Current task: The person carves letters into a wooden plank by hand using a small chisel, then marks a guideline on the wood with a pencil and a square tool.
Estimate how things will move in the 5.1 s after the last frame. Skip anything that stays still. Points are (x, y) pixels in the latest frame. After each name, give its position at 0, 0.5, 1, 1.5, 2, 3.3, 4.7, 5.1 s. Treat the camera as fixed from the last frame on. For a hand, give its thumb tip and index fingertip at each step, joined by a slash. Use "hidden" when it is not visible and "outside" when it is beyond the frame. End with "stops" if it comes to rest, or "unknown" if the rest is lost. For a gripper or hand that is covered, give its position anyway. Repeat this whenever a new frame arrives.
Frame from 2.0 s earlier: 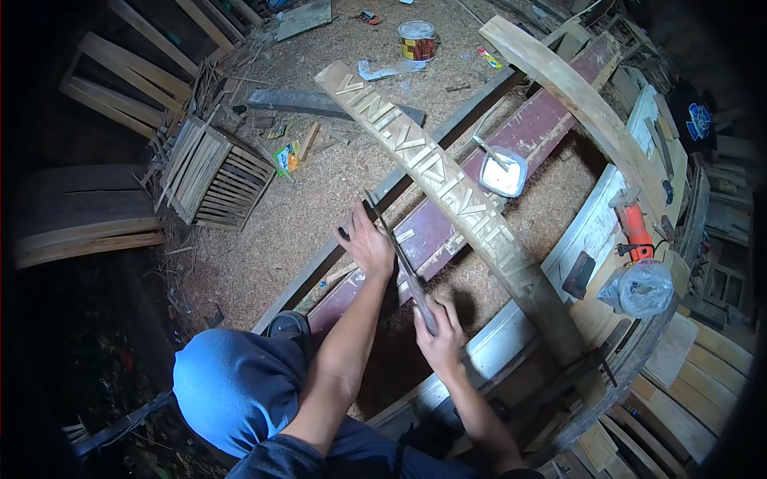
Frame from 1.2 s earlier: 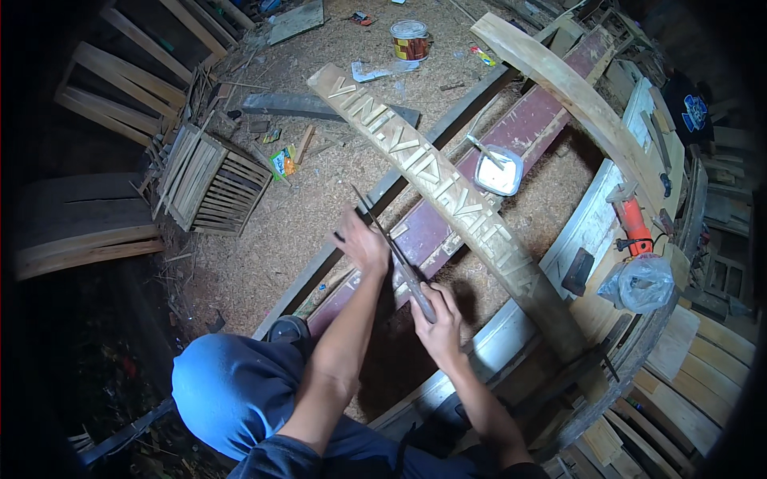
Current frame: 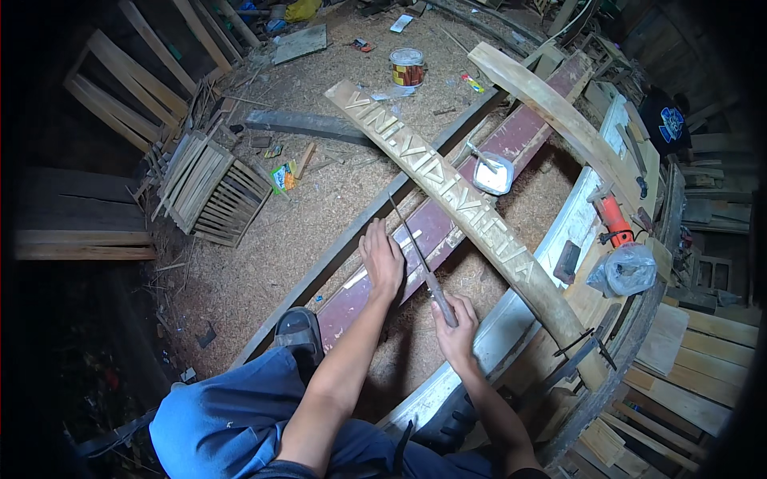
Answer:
hand saw with brown handle: (423, 262) (423, 258) (418, 263) (416, 264) (415, 264) (403, 250) (404, 270) (409, 271)
left hand: (391, 234)/(380, 218) (400, 250)/(398, 246) (395, 253)/(398, 245) (396, 245)/(389, 225) (395, 238)/(379, 214) (383, 232)/(361, 203) (375, 229)/(359, 213) (378, 233)/(363, 214)
right hand: (436, 303)/(445, 292) (436, 296)/(444, 286) (434, 301)/(442, 290) (431, 301)/(440, 291) (428, 301)/(436, 291) (414, 287)/(423, 273) (417, 310)/(425, 298) (422, 311)/(429, 299)

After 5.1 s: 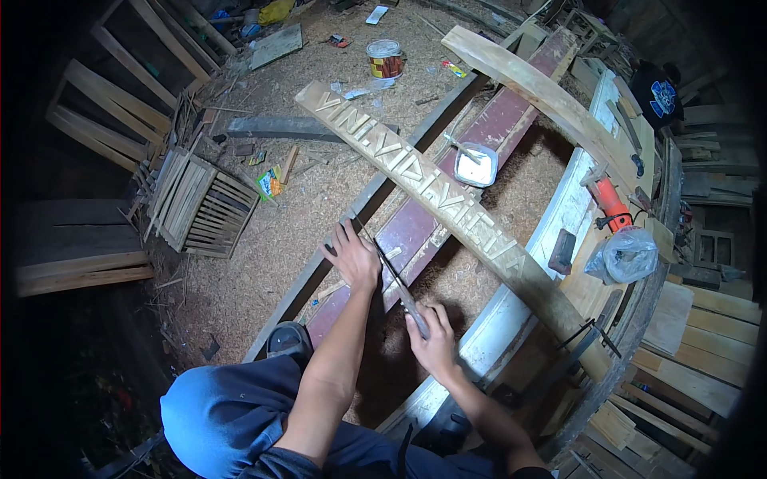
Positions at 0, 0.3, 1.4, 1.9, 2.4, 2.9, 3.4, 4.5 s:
hand saw with brown handle: (394, 274) (391, 276) (382, 258) (390, 268) (382, 260) (391, 269) (383, 259) (394, 271)
right hand: (410, 315)/(417, 302) (405, 314)/(412, 298) (398, 305)/(405, 291) (404, 312)/(413, 299) (399, 302)/(406, 291) (405, 310)/(413, 298) (398, 304)/(407, 293) (415, 308)/(423, 300)

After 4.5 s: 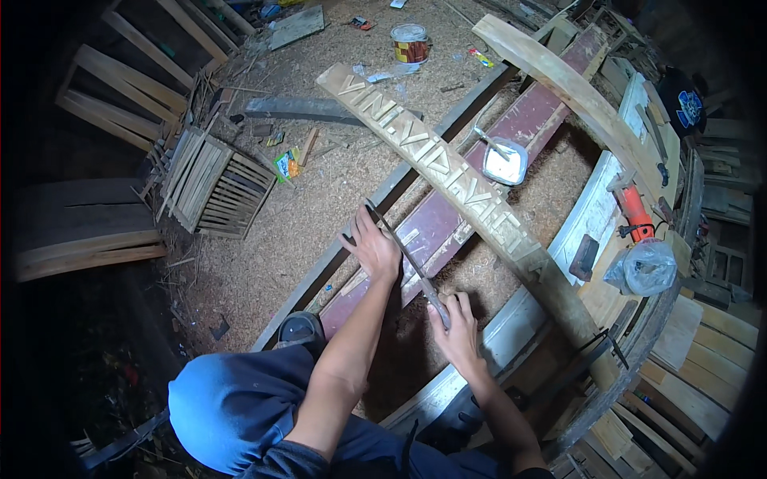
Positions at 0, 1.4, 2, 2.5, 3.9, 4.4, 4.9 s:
hand saw with brown handle: (413, 266) (400, 243) (411, 257) (406, 251) (407, 253) (410, 258) (399, 239)
right hand: (433, 305)/(442, 297) (416, 283)/(424, 275) (430, 295)/(437, 286) (426, 289)/(431, 278) (427, 291)/(434, 280) (429, 297)/(436, 287) (419, 280)/(424, 270)

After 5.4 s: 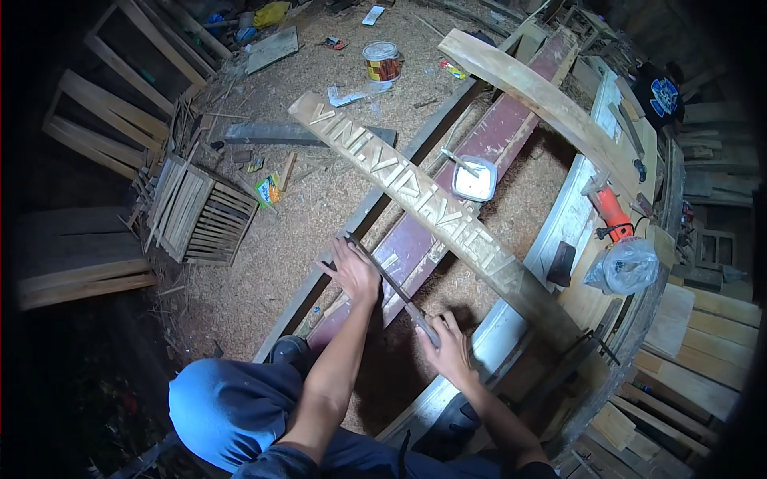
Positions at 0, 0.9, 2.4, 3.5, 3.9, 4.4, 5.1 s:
hand saw with brown handle: (397, 290) (398, 263) (380, 238) (386, 411) stops
long thin wooden strip: (361, 286) (365, 288) (361, 261) (259, 341) (262, 325) (257, 331) (310, 358)
left hand: (352, 241)/(340, 233) (370, 252)/(365, 242) (380, 246)/(375, 233) (356, 357)/(365, 348) (346, 354)/(355, 339) (345, 338)/(334, 329) (397, 347)/(391, 329)
right hand: (419, 322)/(425, 312) (420, 300)/(428, 291) (408, 287)/(417, 273) (388, 344)/(400, 334) (393, 331)/(399, 314) (385, 329)/(395, 317) (429, 337)/(429, 311)

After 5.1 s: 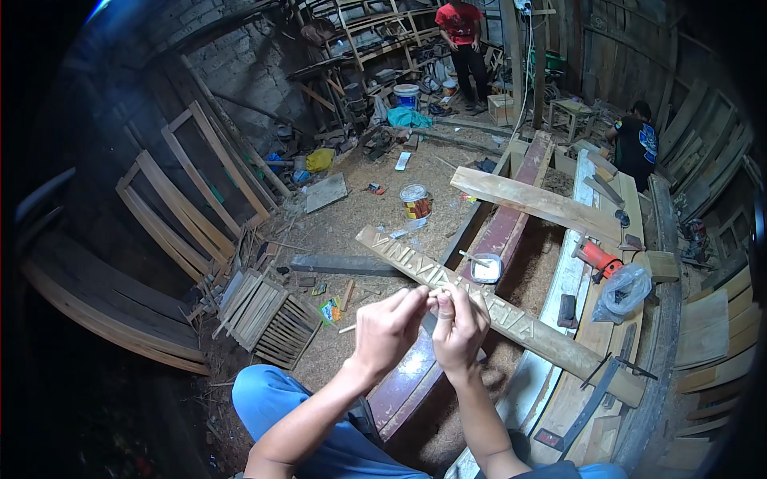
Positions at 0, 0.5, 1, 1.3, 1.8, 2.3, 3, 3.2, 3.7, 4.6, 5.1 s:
long thin wooden strip: (389, 311) (381, 313) (366, 304) (364, 307) (373, 309) (386, 319) (385, 299) (404, 297) (468, 313) (503, 309) (461, 273)
left hand: (429, 301)/(425, 290) (415, 304)/(413, 291) (404, 300)/(405, 287) (409, 302)/(406, 293) (413, 309)/(411, 301) (428, 317)/(418, 318) (431, 294)/(415, 293) (450, 292)/(433, 290) (499, 303)/(485, 306) (517, 294)/(521, 300) (462, 255)/(470, 267)
right hand: (441, 290)/(441, 286) (427, 292)/(427, 286) (421, 294)/(422, 284) (419, 302)/(420, 291) (410, 312)/(423, 303) (417, 317)/(431, 315) (432, 286)/(440, 292) (452, 285)/(459, 289) (513, 301)/(511, 294) (521, 301)/(514, 293) (535, 296)/(535, 291)

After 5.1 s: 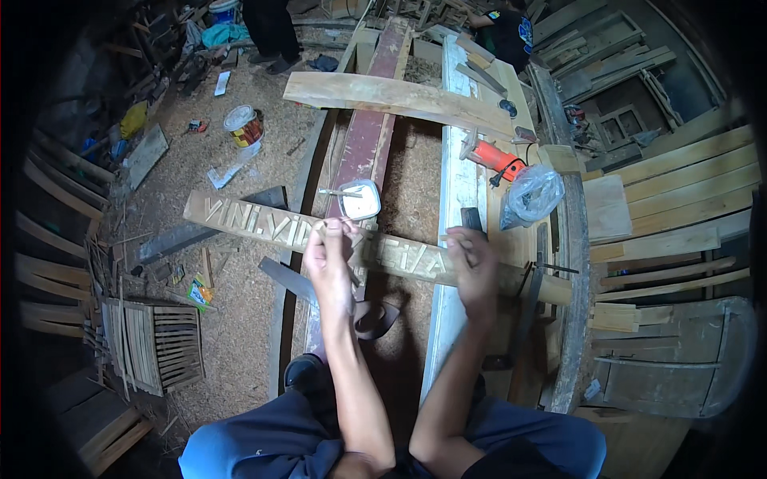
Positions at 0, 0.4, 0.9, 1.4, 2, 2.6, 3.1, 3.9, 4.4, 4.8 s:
long thin wooden strip: (339, 245) (400, 270) (403, 298) (406, 296) (404, 285) (401, 284) (401, 285) (425, 291) (381, 303) (379, 301)
small wooden letter piece: (461, 243) (450, 267) (451, 266) (445, 276) (442, 268) (442, 265) (443, 265) (442, 265) hidden hidden
left hand: (333, 219)/(349, 230) (410, 254)/(416, 268) (413, 286)/(414, 297) (418, 285)/(416, 294) (416, 274)/(414, 283) (411, 274)/(411, 284) (412, 276)/(412, 274) (414, 265)/(432, 275) (355, 252)/(372, 255) (356, 256)/(362, 240)
right hand: (448, 239)/(445, 231) (449, 274)/(451, 261) (444, 274)/(456, 255) (442, 279)/(448, 258) (442, 276)/(449, 253) (440, 277)/(446, 253) (440, 275)/(446, 253) (435, 267)/(433, 251) (417, 265)/(421, 263) (413, 299)/(418, 283)

